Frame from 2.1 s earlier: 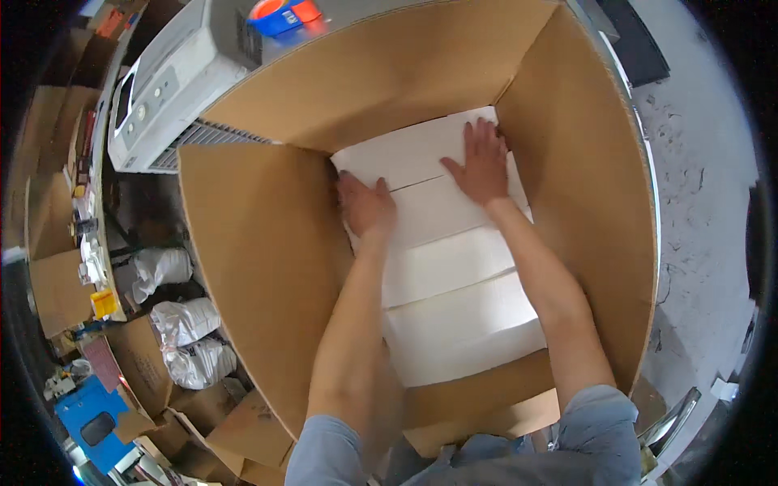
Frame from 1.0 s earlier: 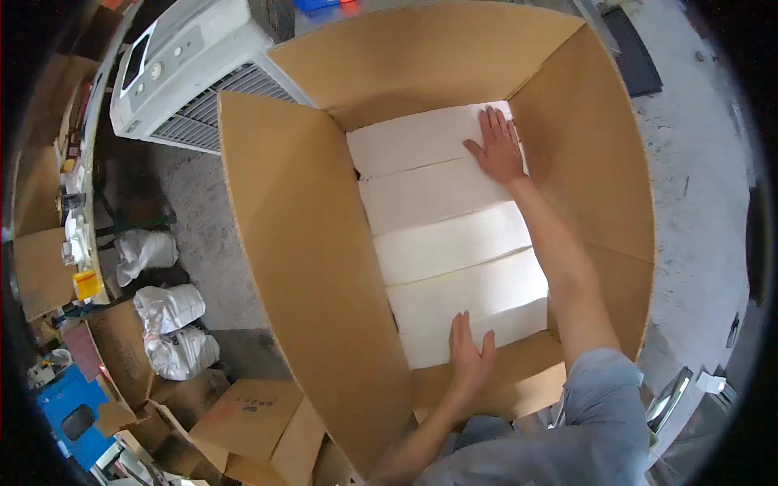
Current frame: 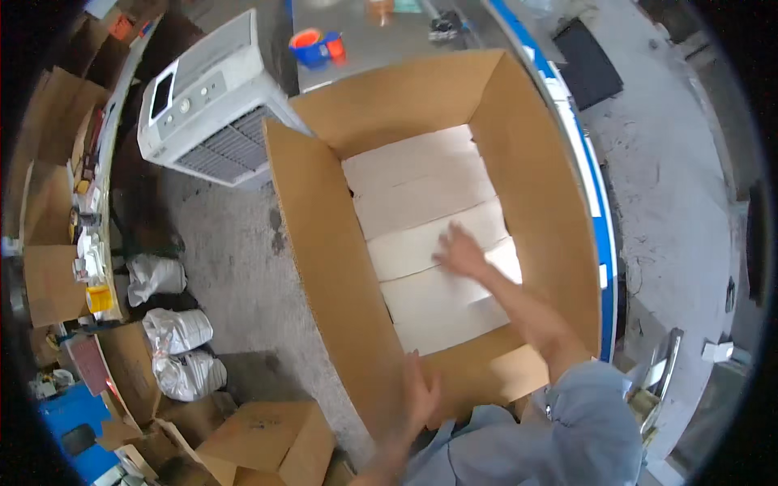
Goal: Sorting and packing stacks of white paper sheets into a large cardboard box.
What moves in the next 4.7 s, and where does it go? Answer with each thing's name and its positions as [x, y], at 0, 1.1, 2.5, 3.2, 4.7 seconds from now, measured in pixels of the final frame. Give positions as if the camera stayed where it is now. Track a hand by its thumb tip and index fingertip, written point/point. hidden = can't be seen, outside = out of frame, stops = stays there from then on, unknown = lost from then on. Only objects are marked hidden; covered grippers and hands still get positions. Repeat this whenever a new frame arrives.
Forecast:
silver tape-wrapped cylindrical weight: hidden [641, 413] [633, 378] outside outside
yellow tape-wrapped cylindrical weight: hidden [646, 425] [646, 425] [646, 425] [647, 448]
left hand: [433, 374]/[416, 355] [594, 464]/[596, 448] [639, 375]/[646, 346] [636, 433]/[647, 413] [630, 429]/[647, 405]
right hand: [434, 256]/[441, 234] outside/[558, 479] outside/[593, 481] outside [605, 473]/[602, 471]

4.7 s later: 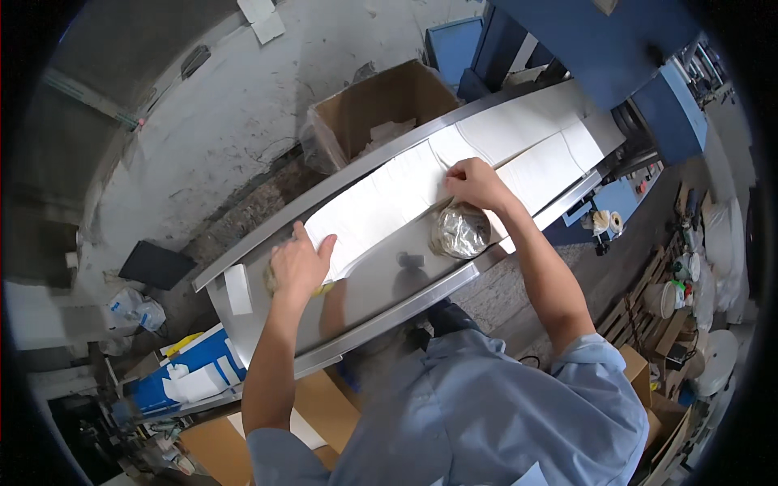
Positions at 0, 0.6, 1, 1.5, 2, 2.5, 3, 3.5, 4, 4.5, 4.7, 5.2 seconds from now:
yellow tape-wrapped cylindrical weight: [292, 277] [292, 317] [283, 316] stops
long stack of white paper sheets: [374, 208] [350, 229] [359, 225] [352, 228] [355, 218] [347, 226] [345, 229] [339, 230] [279, 295] [236, 472] [254, 479] [300, 428]
left hand: [329, 238]/[293, 223] [302, 260]/[273, 256] [314, 243]/[280, 239] [297, 247]/[261, 239] [333, 239]/[284, 243] [327, 248]/[273, 254] [323, 251]/[269, 254] [322, 254]/[268, 251] [289, 324]/[213, 348] [260, 465]/[242, 483] [275, 474]/outside [317, 427]/[318, 442]
right hand: [447, 181]/[450, 180] [422, 193]/[425, 187] [424, 185]/[432, 175] [412, 181]/[419, 174] [410, 187]/[425, 175] [402, 191]/[417, 173] [379, 218]/[402, 184] [376, 224]/[404, 169] [355, 266]/[366, 172] [256, 426]/[212, 394] [260, 441]/[224, 417] [298, 399]/[276, 377]

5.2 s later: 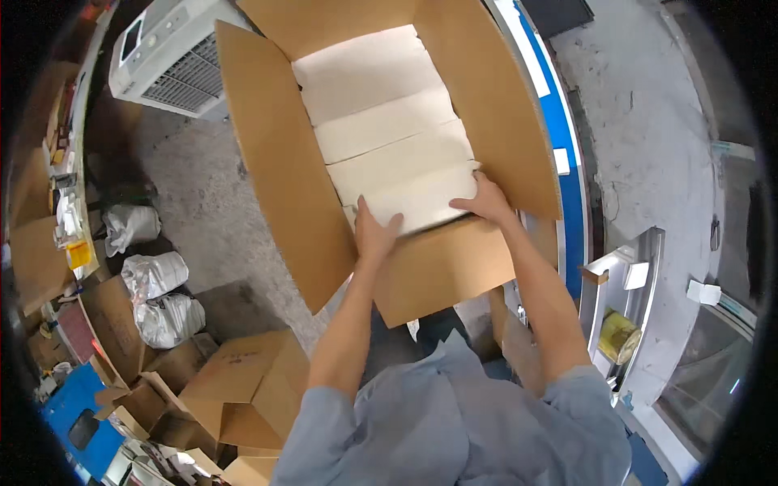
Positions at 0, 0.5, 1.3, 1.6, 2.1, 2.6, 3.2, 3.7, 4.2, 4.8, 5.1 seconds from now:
left hand: [398, 214]/[353, 194] [392, 225]/[350, 205] [394, 219]/[371, 199] [403, 244]/[388, 231] [398, 242]/[373, 243] [475, 276]/[471, 260] [604, 365]/[600, 351] [610, 389]/[609, 369] [610, 377]/[609, 363] [600, 383]/[599, 371] [598, 398]/[609, 369]
right hand: [452, 203]/[477, 169] [450, 210]/[467, 173] [457, 192]/[464, 165] [440, 197]/[443, 172] [428, 201]/[445, 180] [487, 302]/[501, 276] [515, 414]/[527, 395] [531, 443]/[540, 427] [550, 450]/[560, 438] [589, 423]/[590, 420] [585, 419]/[586, 415]

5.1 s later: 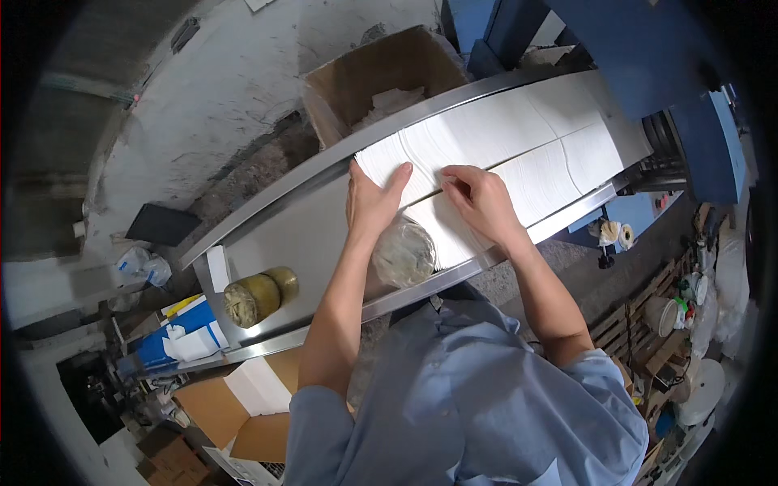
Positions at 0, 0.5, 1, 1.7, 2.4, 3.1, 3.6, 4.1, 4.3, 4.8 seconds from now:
small bundle of folded white sheets: [417, 158] [417, 158] [417, 158] [409, 171] [403, 168] [400, 157] [486, 111] [440, 179] [437, 187] [463, 197]
left hand: [407, 168]/[363, 157] [402, 169]/[366, 153] [402, 171]/[355, 156] [380, 184]/[342, 157] [382, 184]/[340, 160] [374, 171]/[334, 163] [384, 151]/[377, 144] [381, 147]/[410, 141] [370, 151]/[412, 140] [440, 170]/[432, 142]
right hand: [449, 184]/[449, 173] [432, 177]/[437, 169] [429, 171]/[438, 163] [432, 169]/[431, 164] [421, 174]/[424, 168] [425, 157]/[429, 148] [499, 118]/[469, 105] [451, 162]/[438, 148] [475, 160]/[451, 152] [476, 168]/[446, 164]

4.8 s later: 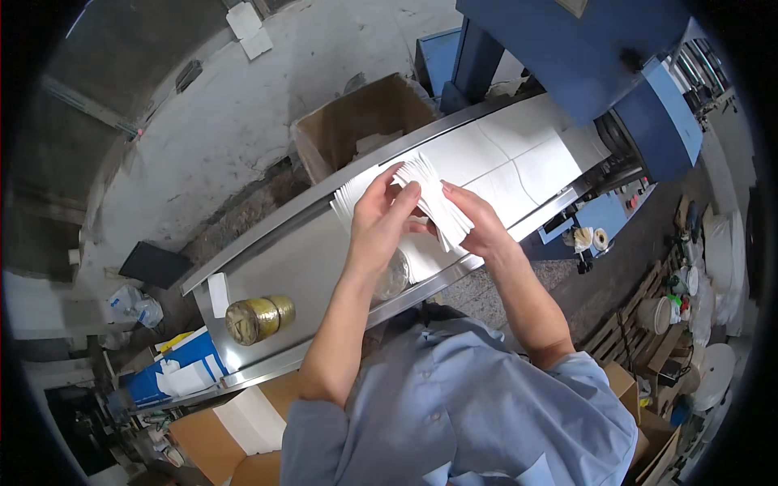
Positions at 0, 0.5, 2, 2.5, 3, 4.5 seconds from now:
small bundle of folded white sheets: [434, 203] [445, 194] [455, 192] [467, 191] [463, 196] [369, 235]
left hand: [414, 184]/[408, 166] [415, 199]/[409, 170] [462, 199]/[443, 172] [456, 198]/[451, 190] [432, 204]/[429, 181] [332, 200]/[373, 180]
right hand: [444, 183]/[421, 185] [457, 186]/[427, 186] [482, 174]/[440, 163] [488, 179]/[450, 161] [506, 179]/[466, 152] [421, 234]/[415, 196]

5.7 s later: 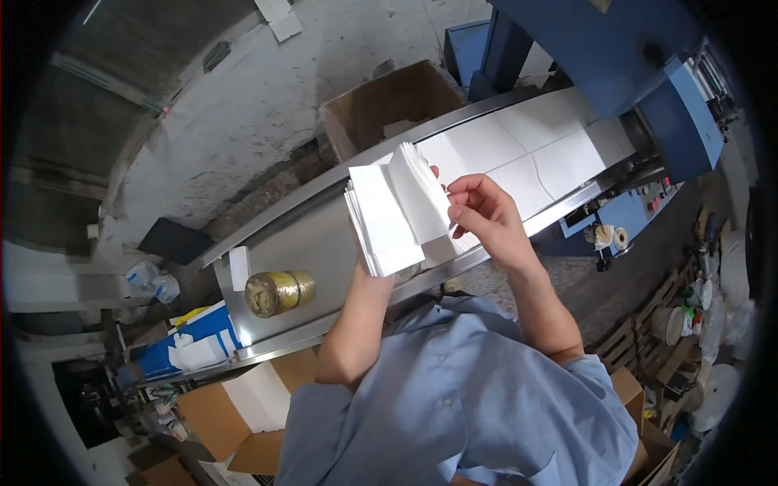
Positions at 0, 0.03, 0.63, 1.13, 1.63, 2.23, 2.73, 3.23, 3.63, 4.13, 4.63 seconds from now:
small bundle of folded white sheets: [396, 210] [398, 210] [396, 214] [402, 217] [397, 220] [394, 218] [398, 219] [395, 226] [398, 224] [415, 234] [409, 240]
left hand: [379, 180]/[413, 159] [379, 180]/[413, 159] [347, 177]/[400, 157] [350, 178]/[405, 160] [349, 181]/[405, 160] [346, 178]/[400, 155] [350, 183]/[405, 158] [352, 189]/[403, 163] [357, 188]/[405, 167] [409, 199]/[429, 189] [417, 211]/[426, 194]
right hand: [451, 212]/[448, 190] [451, 212]/[449, 188] [460, 217]/[439, 178] [456, 192]/[453, 186] [471, 183]/[474, 187] [471, 199]/[470, 173] [446, 213]/[458, 201] [457, 198]/[463, 196] [480, 181]/[481, 182] [457, 193]/[461, 186] [436, 225]/[434, 206]

